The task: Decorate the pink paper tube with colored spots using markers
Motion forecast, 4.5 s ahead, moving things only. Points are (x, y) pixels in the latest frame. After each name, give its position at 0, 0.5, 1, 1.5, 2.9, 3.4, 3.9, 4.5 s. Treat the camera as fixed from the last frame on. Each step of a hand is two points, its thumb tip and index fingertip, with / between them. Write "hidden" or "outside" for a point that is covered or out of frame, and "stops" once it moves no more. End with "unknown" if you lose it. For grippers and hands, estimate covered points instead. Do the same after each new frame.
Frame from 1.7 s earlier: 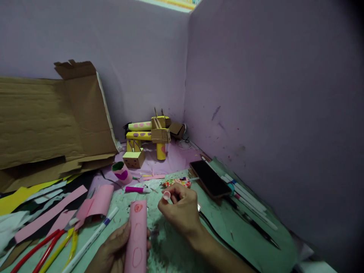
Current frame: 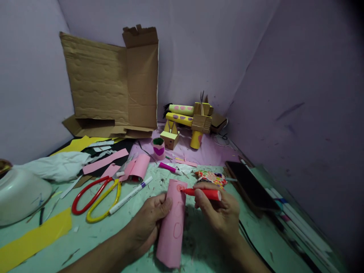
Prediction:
pink paper tube with drawn spots: (172, 223) (172, 223) (171, 223) (171, 222) (163, 215) (158, 211) (154, 206) (154, 206)
red marker: (202, 193) (202, 192) (201, 193) (205, 192) (205, 179) (200, 179) (189, 185) (176, 186)
white marker with purple tip: (131, 195) (131, 195) (131, 195) (131, 195) (131, 195) (131, 195) (139, 188) (176, 224)
left hand: (179, 198)/(182, 203) (178, 199)/(183, 202) (178, 198)/(182, 202) (177, 198)/(182, 201) (176, 215)/(173, 186) unknown
right hand: (197, 190)/(193, 190) (198, 190)/(194, 188) (197, 190)/(193, 189) (201, 189)/(197, 188) (194, 186)/(199, 170) (189, 188)/(195, 169) (184, 199)/(180, 179) (178, 212)/(173, 218)

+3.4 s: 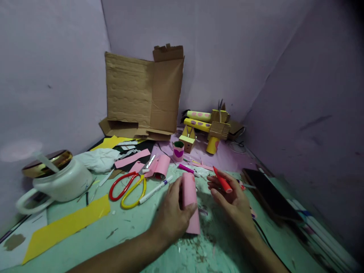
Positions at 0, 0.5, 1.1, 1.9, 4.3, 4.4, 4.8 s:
red marker: (222, 180) (209, 186) (202, 183) (205, 186) hidden (224, 198) (208, 195)
white marker with purple tip: (155, 190) (163, 184) (201, 217) (209, 175) hidden (239, 194) (227, 201)
small translucent marker cap: (146, 171) (146, 171) (146, 171) (146, 171) hidden hidden (141, 158)
right hand: (212, 188)/(216, 172) (204, 198)/(200, 180) (208, 204)/(200, 211) (202, 181)/(209, 192) unknown

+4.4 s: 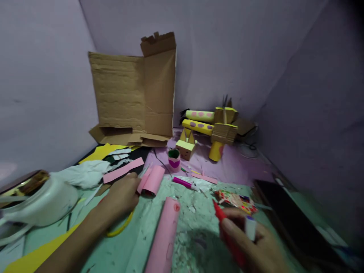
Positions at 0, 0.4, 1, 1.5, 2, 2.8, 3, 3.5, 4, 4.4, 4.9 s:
pink paper tube with drawn spots: (164, 236) (164, 236) (164, 236) (164, 236) (164, 236) (171, 264) outside (172, 262) (179, 247) stops
red marker: (229, 234) (206, 229) (198, 252) (197, 254) (197, 257) (199, 177) stops
white marker with purple tip: (250, 229) (234, 242) outside (220, 270) outside (219, 254) (215, 267) (216, 251) (196, 238) (187, 241) (176, 245)
small translucent marker cap: hidden (129, 174) (179, 224) (181, 235) (185, 245) (188, 171) stops
left hand: (138, 191)/(143, 191) (134, 176)/(134, 176) (187, 228)/(175, 221) (189, 237)/(177, 233) (193, 250)/(180, 249) (181, 236)/(174, 193) (190, 247)/(177, 197) (188, 239)/(186, 212) (189, 245)/(188, 240) (177, 248)/(177, 250) (166, 241)/(162, 255)
right hand: (224, 219)/(221, 221) (203, 231)/(202, 234) (195, 254)/(190, 252) (190, 261)/(184, 253) (190, 267)/(193, 270) (191, 214)/(191, 195) (183, 236)/(186, 199) (192, 235)/(192, 195) (213, 220)/(203, 214) (202, 210)/(201, 232) (237, 200)/(228, 220)

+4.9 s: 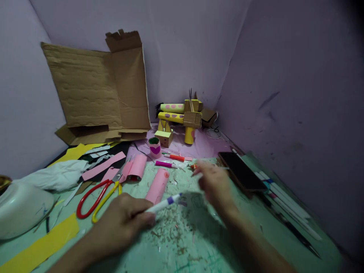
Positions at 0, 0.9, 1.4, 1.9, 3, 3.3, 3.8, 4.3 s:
pink paper tube with drawn spots: (156, 192) (156, 192) (160, 200) (156, 200) stops
white marker with purple tip: (159, 206) (177, 203) (186, 185) (206, 175) (197, 187) (196, 187) (197, 187) (198, 185)
left hand: (151, 204)/(149, 217) (156, 192)/(155, 201) (164, 190)/(165, 178) (169, 202)/(166, 187) (171, 203)/(172, 180) stops
right hand: (198, 160)/(195, 177) (176, 193)/(169, 191) (171, 188)/(176, 178) (196, 170)/(188, 169) (183, 182)/(179, 179) stops

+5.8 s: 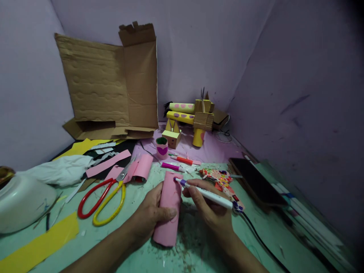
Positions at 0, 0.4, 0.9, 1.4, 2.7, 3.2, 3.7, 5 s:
right hand: (191, 188)/(187, 184) (196, 185)/(190, 188) (194, 186)/(189, 184) (197, 185)/(191, 188) (192, 189)/(186, 190) (198, 182)/(192, 187) (196, 185)/(190, 185) (194, 187)/(189, 187)

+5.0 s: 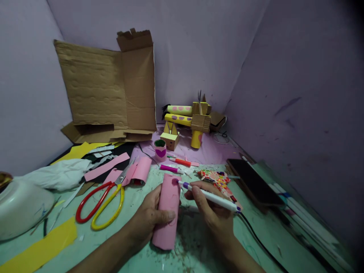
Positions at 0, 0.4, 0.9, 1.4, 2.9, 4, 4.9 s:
pink paper tube with drawn spots: (167, 212) (167, 212) (167, 212) (167, 212) (168, 212) (177, 215) (172, 201)
white marker with purple tip: (210, 197) (212, 197) (210, 196) (208, 200) (208, 201) (199, 192) (210, 206)
right hand: (192, 189)/(187, 189) (196, 187)/(191, 189) (194, 188)/(190, 190) (192, 193)/(186, 195) (191, 194)/(186, 195) (188, 194)/(187, 178) (195, 201)/(192, 197)

